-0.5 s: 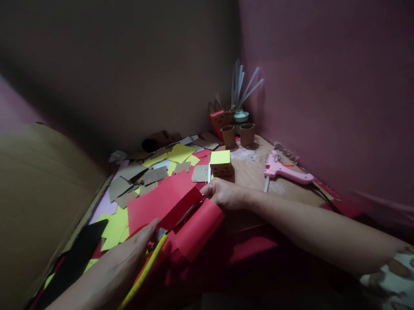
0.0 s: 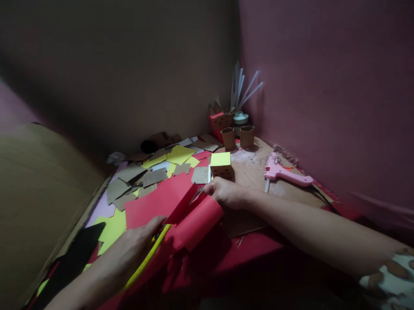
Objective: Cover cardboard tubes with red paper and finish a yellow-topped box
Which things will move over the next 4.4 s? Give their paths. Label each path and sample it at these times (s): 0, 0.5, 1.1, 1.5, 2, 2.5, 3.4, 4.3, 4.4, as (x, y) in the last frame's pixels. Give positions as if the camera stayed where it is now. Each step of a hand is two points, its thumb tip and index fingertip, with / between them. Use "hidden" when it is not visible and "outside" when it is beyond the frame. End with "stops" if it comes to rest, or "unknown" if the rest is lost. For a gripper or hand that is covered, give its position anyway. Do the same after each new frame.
red and yellow handled scissors: (148, 213) (137, 193) (138, 198) stops
cardboard tube wrapped in red paper: (200, 221) (196, 209) (195, 209) (198, 198) (193, 206) (193, 207) (187, 204) (189, 206) (190, 208)
pink hot glue gun: (278, 171) (278, 171) (278, 171) (278, 171) (278, 171) (278, 171) (278, 171) (259, 201) (253, 212)
small red paper strip: (182, 204) hidden hidden hidden hidden (152, 200) stops
right hand: (205, 212)/(201, 210) (207, 196)/(197, 202) (205, 200)/(190, 198) (203, 193)/(193, 188) (198, 199)/(187, 192) (198, 199)/(188, 192) (220, 188)/(207, 172) unknown

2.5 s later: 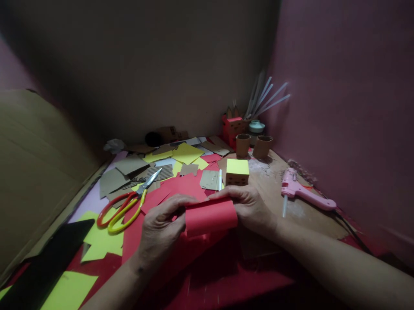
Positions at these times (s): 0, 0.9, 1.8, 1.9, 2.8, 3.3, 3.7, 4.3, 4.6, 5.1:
cardboard tube wrapped in red paper: (211, 217) (201, 212) (204, 215) (206, 218) (201, 230) (201, 232) (200, 230) (200, 228) (201, 226) (202, 224)
pink hot glue gun: (295, 188) (295, 188) (305, 227) (309, 243) (242, 238) (240, 238) (240, 236) (242, 236) (247, 232) (250, 229)
left hand: (189, 211)/(197, 206) (187, 208)/(186, 201) (180, 208)/(188, 206) (181, 212)/(192, 209) (185, 216)/(196, 215) (186, 216)/(197, 217) (186, 216)/(198, 217) (184, 217)/(197, 215) stops
right hand: (217, 209)/(208, 200) (242, 199)/(228, 179) unknown

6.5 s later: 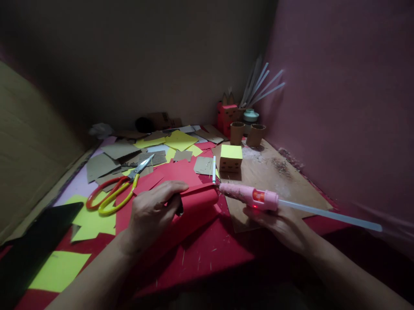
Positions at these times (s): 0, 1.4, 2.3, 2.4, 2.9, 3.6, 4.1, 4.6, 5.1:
cardboard tube wrapped in red paper: (199, 200) (196, 199) (198, 203) (199, 204) (202, 205) (205, 213) (199, 199) (197, 180) (188, 179)
pink hot glue gun: (251, 195) hidden (277, 171) stops
left hand: (178, 192)/(188, 191) (174, 191)/(183, 187) (178, 196)/(184, 190) (179, 196)/(185, 191) (183, 199)/(192, 192) (187, 205)/(202, 200) (176, 197)/(191, 196) (165, 181)/(169, 169) (187, 185)/(186, 188)

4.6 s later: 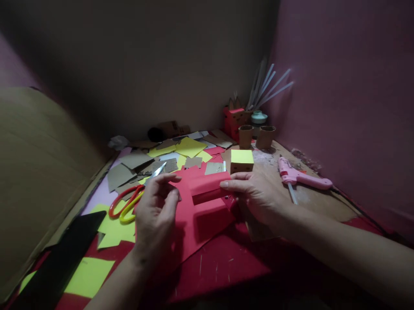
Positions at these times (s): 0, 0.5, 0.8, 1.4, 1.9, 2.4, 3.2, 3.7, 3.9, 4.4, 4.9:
cardboard tube wrapped in red paper: (210, 188) (201, 187) (206, 189) stops
left hand: (180, 189)/(182, 178) (200, 193)/(199, 195) (201, 197)/(198, 205) (210, 198)/(209, 192) (202, 202)/(206, 200) (205, 200)/(198, 211) (206, 202)/(204, 199) unknown
right hand: (220, 186)/(220, 185) (208, 196)/(202, 185) (208, 195)/(202, 185) (209, 197)/(201, 186) (213, 192)/(207, 183) (210, 196)/(209, 183) (212, 196)/(205, 180) (213, 195)/(208, 182) (211, 195)/(210, 184) (213, 194)/(207, 180) (218, 185)/(211, 184)

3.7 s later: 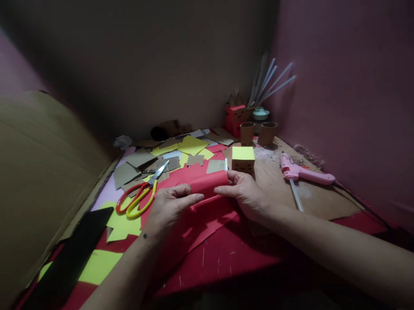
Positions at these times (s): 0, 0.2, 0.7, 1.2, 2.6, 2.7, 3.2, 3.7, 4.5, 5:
right hand: (214, 190)/(209, 178) (212, 191)/(211, 180) (214, 190)/(208, 176) (219, 181)/(212, 180) (220, 191)/(217, 180) (219, 194)/(216, 182) (222, 187)/(212, 174) (222, 189)/(214, 175) (219, 191)/(211, 181) (222, 185)/(222, 181)

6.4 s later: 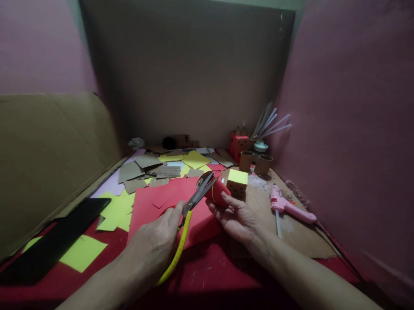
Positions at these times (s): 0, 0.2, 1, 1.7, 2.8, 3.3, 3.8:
red and yellow handled scissors: (186, 212) (185, 213) (173, 201) (185, 214) hidden (174, 174) hidden
cardboard tube wrapped in red paper: (217, 190) (217, 190) (215, 188) (217, 190) (212, 191) (203, 204) (210, 195)
left hand: (176, 228)/(186, 205) (175, 229)/(186, 206) (164, 222)/(172, 191) (169, 235)/(182, 201) unknown
right hand: (220, 196)/(218, 190) (220, 196)/(217, 189) (220, 195)/(220, 188) (219, 197)/(218, 189) (218, 198)/(218, 193) (219, 208)/(202, 208) (220, 202)/(214, 199)

